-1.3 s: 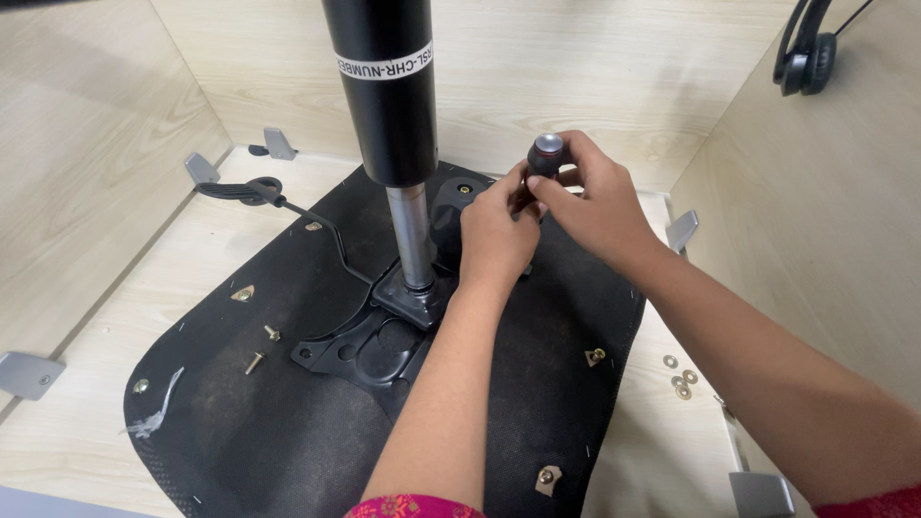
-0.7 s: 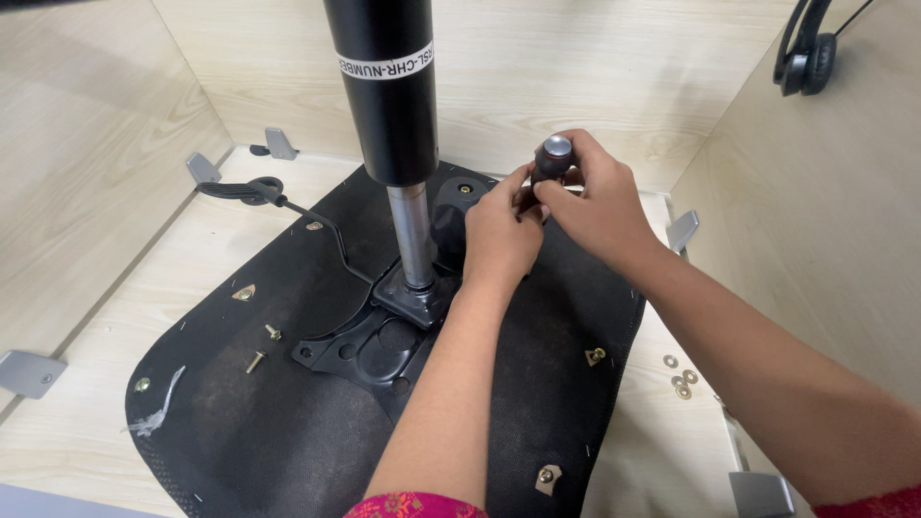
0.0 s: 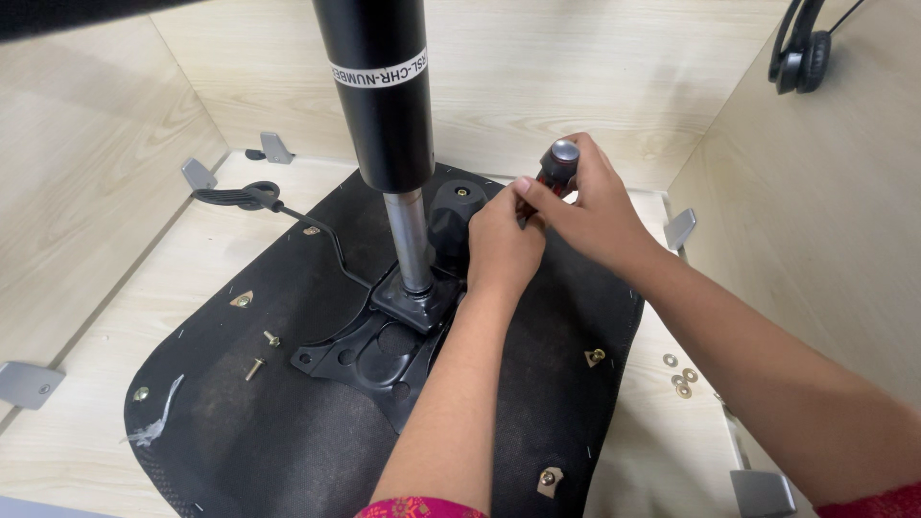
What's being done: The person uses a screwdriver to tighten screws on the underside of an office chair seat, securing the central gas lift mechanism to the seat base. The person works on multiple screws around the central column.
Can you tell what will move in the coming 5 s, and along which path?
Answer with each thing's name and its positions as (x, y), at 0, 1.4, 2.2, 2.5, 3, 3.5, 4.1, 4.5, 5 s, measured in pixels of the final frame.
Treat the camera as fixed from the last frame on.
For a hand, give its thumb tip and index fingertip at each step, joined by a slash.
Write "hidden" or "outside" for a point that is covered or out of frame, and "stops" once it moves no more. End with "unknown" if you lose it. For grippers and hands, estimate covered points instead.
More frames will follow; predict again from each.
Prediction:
black and red screwdriver: (548, 184) (540, 186) (539, 181) (548, 181) (543, 181) (536, 186) (532, 183) (524, 187) (530, 182)
left hand: (541, 215)/(539, 191) (542, 208)/(536, 185) (543, 213)/(543, 175) (543, 211)/(536, 193) (538, 212)/(542, 191) (531, 206)/(531, 178) (524, 212)/(518, 182) (535, 218)/(523, 189) (535, 214)/(523, 193)
right hand: (520, 184)/(549, 163) (515, 190)/(546, 154) (532, 186)/(549, 153) (515, 186)/(539, 164) (518, 193)/(531, 163) (529, 195)/(536, 167) (522, 189)/(523, 158) (511, 190)/(535, 149) (511, 189)/(527, 161)

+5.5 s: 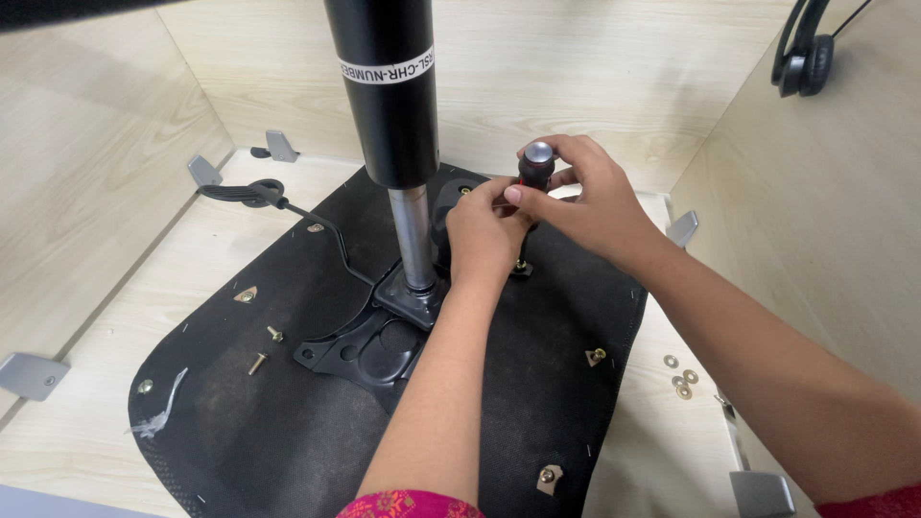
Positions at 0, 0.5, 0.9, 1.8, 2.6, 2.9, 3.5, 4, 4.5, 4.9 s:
left hand: (536, 206)/(526, 187) (533, 199)/(533, 175) (536, 203)/(535, 177) (542, 208)/(531, 191) (551, 199)/(539, 166) (549, 204)/(540, 185) (546, 205)/(534, 186) (540, 200)/(539, 185) (533, 207)/(534, 191) (536, 210)/(531, 176)
right hand: (513, 193)/(525, 155) (530, 179)/(531, 146) (531, 182)/(543, 140) (523, 182)/(536, 158) (535, 181)/(556, 147) (527, 182)/(544, 149) (529, 182)/(543, 144) (523, 182)/(541, 143) (528, 173)/(537, 145) (533, 183)/(536, 155)

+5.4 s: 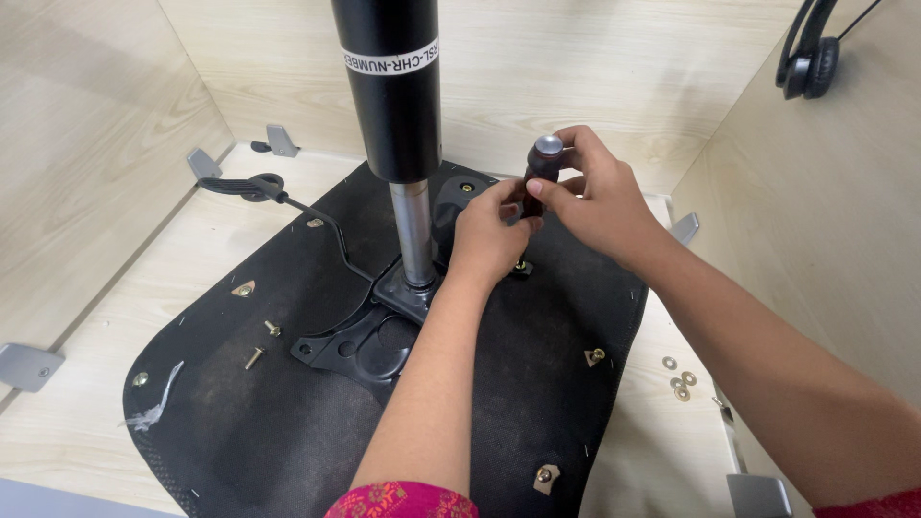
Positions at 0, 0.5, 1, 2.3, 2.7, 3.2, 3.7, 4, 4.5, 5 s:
black and red screwdriver: (538, 184) (566, 176) (580, 186) (593, 187) (591, 192) (580, 213) (583, 235) (574, 240) (564, 237) (591, 235)
brass screw: (521, 265) (521, 264) (521, 263) hidden hidden hidden hidden hidden hidden (274, 376)
left hand: (538, 222)/(536, 188) (528, 249)/(525, 214) (520, 283)/(528, 255) (527, 263)/(522, 261) (523, 299)/(526, 285) (502, 362)/(494, 364) (384, 368)/(384, 355) (312, 371)/(304, 365) (318, 356)/(307, 335) (475, 311)/(394, 276)
right hand: (533, 183)/(548, 148) (559, 166)/(577, 137) (572, 175)/(590, 150) (590, 168)/(606, 148) (591, 168)/(606, 143) (578, 190)/(594, 162) (586, 203)/(596, 183) (580, 206)/(590, 186) (568, 206)/(582, 189) (592, 207)/(604, 191)

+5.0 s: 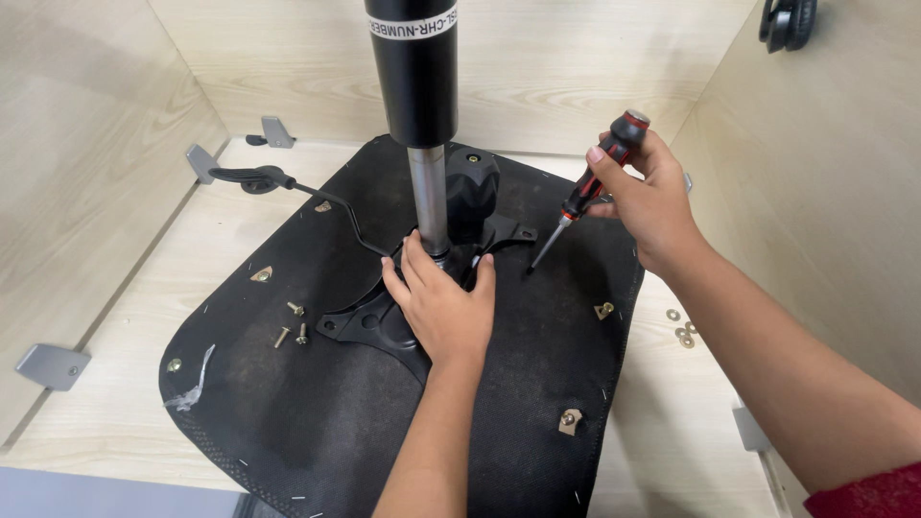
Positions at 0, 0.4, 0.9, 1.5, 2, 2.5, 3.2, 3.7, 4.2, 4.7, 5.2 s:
black and red screwdriver: (593, 181) (604, 174) (584, 193) (493, 232) (467, 244) (428, 259) (352, 271) (347, 249) (345, 232) (337, 203) (329, 168)
black office chair seat with gas lift: (410, 317) (410, 317) (410, 317) (413, 328) (417, 325) (409, 328) (421, 341) (417, 337) (422, 336) (438, 336) (408, 325)
left hand: (488, 262)/(410, 234) (474, 263)/(406, 229) (415, 267)/(372, 253) (256, 351)/(249, 350) (256, 392)/(259, 377) (218, 402)/(187, 392) (210, 351)/(170, 337) (215, 346)/(184, 327) (226, 350)/(207, 331) (255, 349)/(232, 372) (284, 210)/(302, 204)
right hand: (593, 153)/(602, 140) (607, 146)/(614, 130) (583, 168)/(590, 147) (486, 211)/(492, 178) (463, 227)/(474, 191) (415, 248)/(433, 216) (337, 260)/(363, 228) (338, 234)/(364, 205) (333, 215)/(360, 185) (321, 187)/(350, 167) (326, 164)/(339, 125)

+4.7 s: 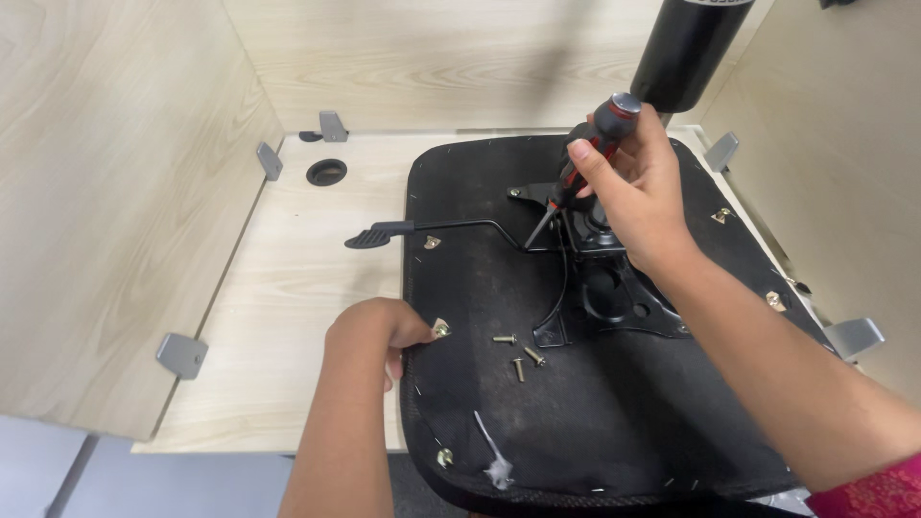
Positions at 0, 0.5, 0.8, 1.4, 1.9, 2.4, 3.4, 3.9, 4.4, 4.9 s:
black and red screwdriver: (581, 165) (557, 129) (541, 109) (520, 103) (513, 96) (510, 96) (512, 98) (505, 91) (496, 92) (505, 93)
black office chair seat with gas lift: (604, 302) (573, 291) stops
left hand: (435, 335)/(403, 363) (473, 182)/(480, 175) (453, 175)/(463, 173) (449, 195)/(454, 193) (447, 192)/(456, 195) (448, 193)/(458, 196) (490, 149)/(496, 136) (490, 105)/(493, 72) (494, 101)/(489, 70) (495, 102)/(482, 78)
right hand: (576, 147)/(592, 125) (556, 125)/(574, 80) (539, 108)/(553, 58) (515, 93)/(534, 52) (508, 88)/(520, 36) (508, 86)/(512, 33) (494, 88)/(518, 61) (496, 90)/(505, 50) (482, 86)/(499, 41) (478, 85)/(501, 66)

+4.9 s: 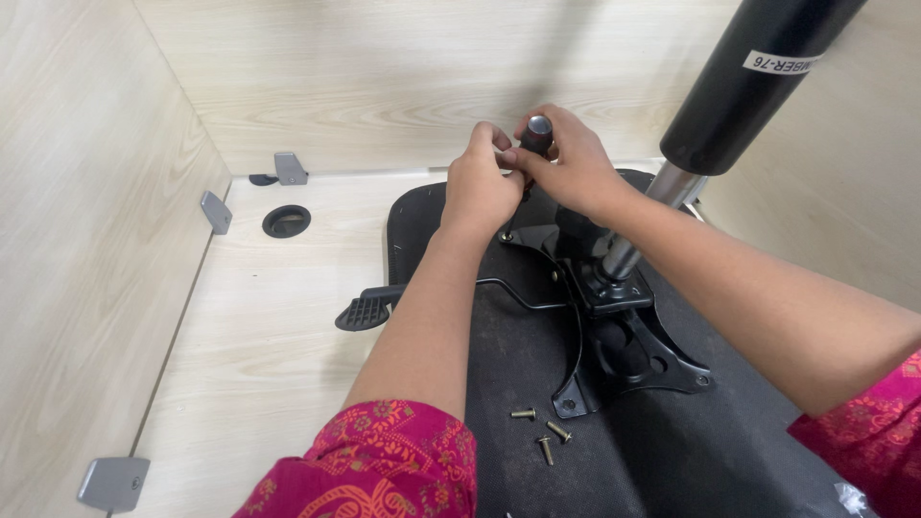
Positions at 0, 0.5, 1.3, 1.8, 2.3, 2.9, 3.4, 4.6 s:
black and red screwdriver: (531, 161) (527, 153) (528, 155) (526, 154) (525, 152) (520, 156) (524, 155) (507, 156)
left hand: (520, 171)/(505, 147) (513, 165)/(510, 117) (518, 170)/(514, 131) (510, 164)/(511, 138) (512, 163)/(514, 126) (522, 167)/(508, 136) (520, 162)/(514, 133) (507, 156)/(502, 128)
right hand: (506, 156)/(524, 135) (506, 153)/(514, 122) (510, 158)/(527, 121) (506, 160)/(520, 127) (517, 151)/(519, 118) (519, 154)/(521, 112) (513, 154)/(526, 112) (506, 149)/(515, 129)

